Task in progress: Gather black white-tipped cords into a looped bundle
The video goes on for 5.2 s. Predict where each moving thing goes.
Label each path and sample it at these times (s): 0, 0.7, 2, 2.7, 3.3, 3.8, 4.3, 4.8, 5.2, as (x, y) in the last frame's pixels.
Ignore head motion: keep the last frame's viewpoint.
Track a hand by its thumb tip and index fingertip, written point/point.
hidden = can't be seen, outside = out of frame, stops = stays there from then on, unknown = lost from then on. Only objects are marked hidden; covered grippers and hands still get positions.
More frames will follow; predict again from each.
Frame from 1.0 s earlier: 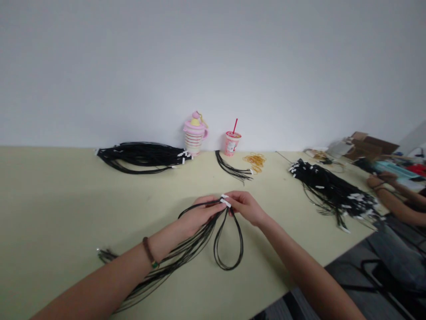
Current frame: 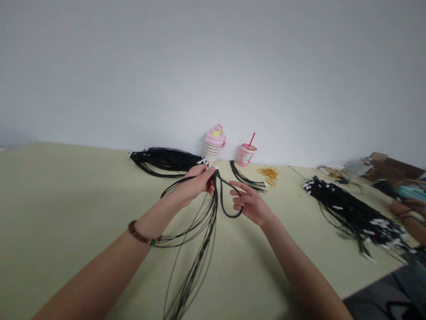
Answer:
black wire harness with white connectors: (212, 200) (220, 186) (229, 207) (232, 228) (232, 227) (230, 231) (229, 234) stops
left hand: (218, 169)/(216, 178) (207, 166)/(211, 168) (224, 198)/(224, 201) (229, 218)/(229, 218) (230, 215)/(231, 217) (229, 217)/(230, 214) (230, 217)/(230, 225) (231, 215)/(233, 226) (232, 217)/(235, 227)
right hand: (238, 200)/(233, 181) (232, 209)/(225, 214) (255, 216)/(251, 199) (250, 213)/(247, 213) (246, 216)/(247, 226) (249, 214)/(248, 223) (248, 214)/(251, 225) (249, 213)/(251, 224) (248, 211)/(249, 219)

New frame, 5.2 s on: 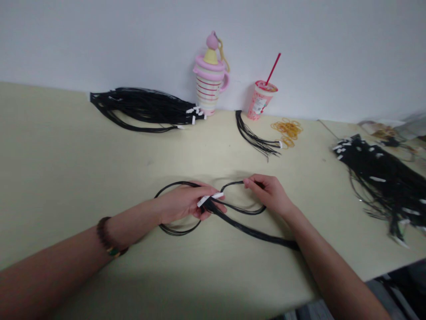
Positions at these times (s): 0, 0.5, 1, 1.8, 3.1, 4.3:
left hand: (220, 191)/(224, 201) (221, 196)/(222, 200) (218, 195)/(221, 200) (214, 202)/(225, 198) (218, 198)/(221, 193) (218, 199)/(222, 190)
right hand: (246, 182)/(246, 191) (250, 181)/(246, 178) (222, 210)/(219, 212) (226, 209)/(223, 211) (382, 146)/(350, 142) (233, 184)/(227, 185)

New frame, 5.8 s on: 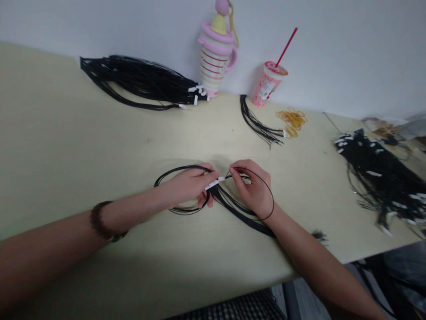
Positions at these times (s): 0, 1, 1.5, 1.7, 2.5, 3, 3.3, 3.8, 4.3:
right hand: (235, 172)/(231, 170) (232, 176)/(228, 175) (233, 177)/(228, 176) (231, 178)/(226, 178) (288, 220)/(278, 213) (245, 204)/(239, 199) (227, 204)/(225, 206) (222, 192)/(221, 199) (224, 194)/(226, 200)

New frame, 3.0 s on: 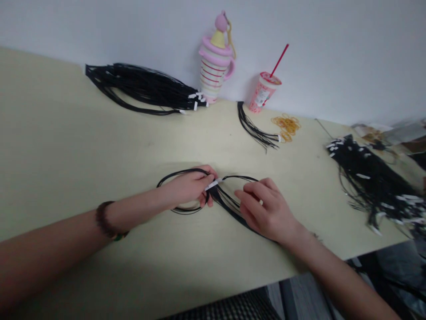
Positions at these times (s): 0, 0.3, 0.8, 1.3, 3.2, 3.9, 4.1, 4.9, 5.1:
right hand: (243, 204)/(238, 200) (226, 205)/(224, 207) (221, 194)/(220, 201) (223, 196)/(225, 202) (356, 141)/(350, 132) (229, 171)/(225, 172) (231, 173)/(227, 172) (230, 176)/(227, 174) (229, 177)/(226, 178)

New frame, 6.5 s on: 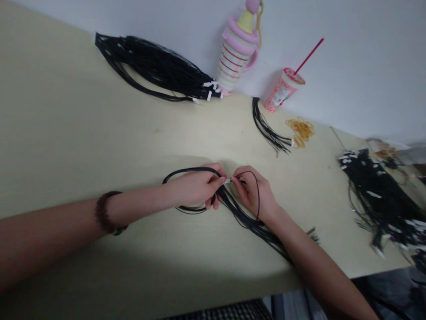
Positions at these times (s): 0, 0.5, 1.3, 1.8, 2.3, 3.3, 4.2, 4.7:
right hand: (235, 181)/(233, 180) (244, 177)/(240, 176) (249, 216)/(247, 213) (257, 203)/(255, 202) (243, 208)/(240, 208) (228, 198)/(223, 201) (226, 198)/(223, 203) (264, 196)/(257, 191)

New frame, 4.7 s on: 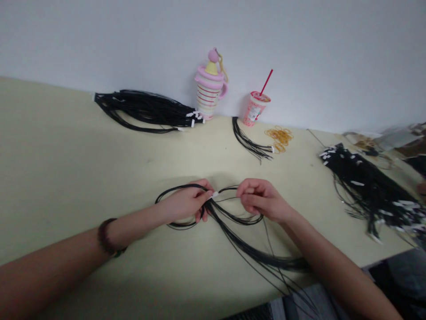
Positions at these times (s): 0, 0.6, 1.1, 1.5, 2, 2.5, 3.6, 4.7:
right hand: (245, 201)/(239, 198) (298, 170)/(301, 147) (224, 184)/(219, 176) (232, 189)/(226, 189) (231, 189)/(225, 188) (227, 194)/(218, 186) (268, 243)/(265, 242) (228, 219)/(222, 218)

